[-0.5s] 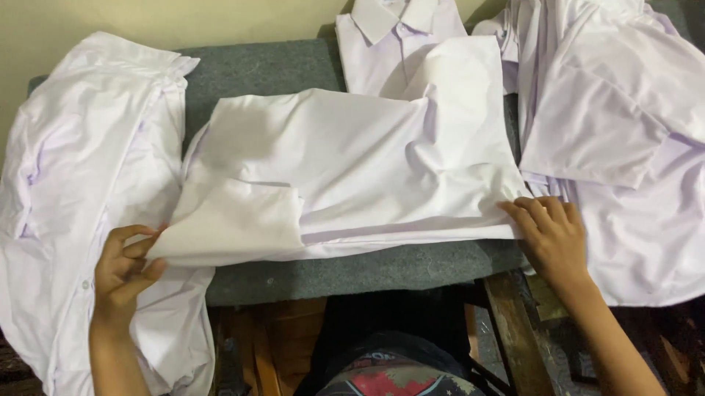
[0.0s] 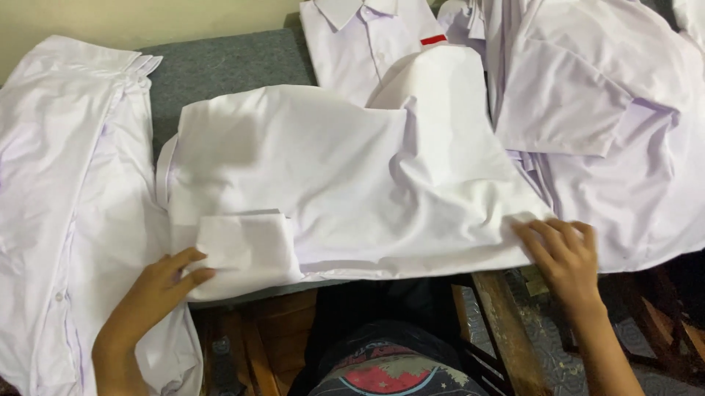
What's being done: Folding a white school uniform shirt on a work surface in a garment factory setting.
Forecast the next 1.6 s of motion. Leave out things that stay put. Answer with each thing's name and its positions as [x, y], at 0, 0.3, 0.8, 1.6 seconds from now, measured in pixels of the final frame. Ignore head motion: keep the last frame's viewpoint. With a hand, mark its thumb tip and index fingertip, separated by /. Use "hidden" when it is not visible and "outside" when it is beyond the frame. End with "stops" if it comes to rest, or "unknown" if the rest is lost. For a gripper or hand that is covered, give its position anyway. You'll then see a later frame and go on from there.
left hand: [207, 273]/[206, 261] [171, 352]/[179, 336] [199, 197]/[204, 183] [195, 131]/[191, 107]
right hand: [522, 234]/[517, 225] [534, 271]/[502, 255] [498, 120]/[502, 105] [470, 73]/[480, 77]

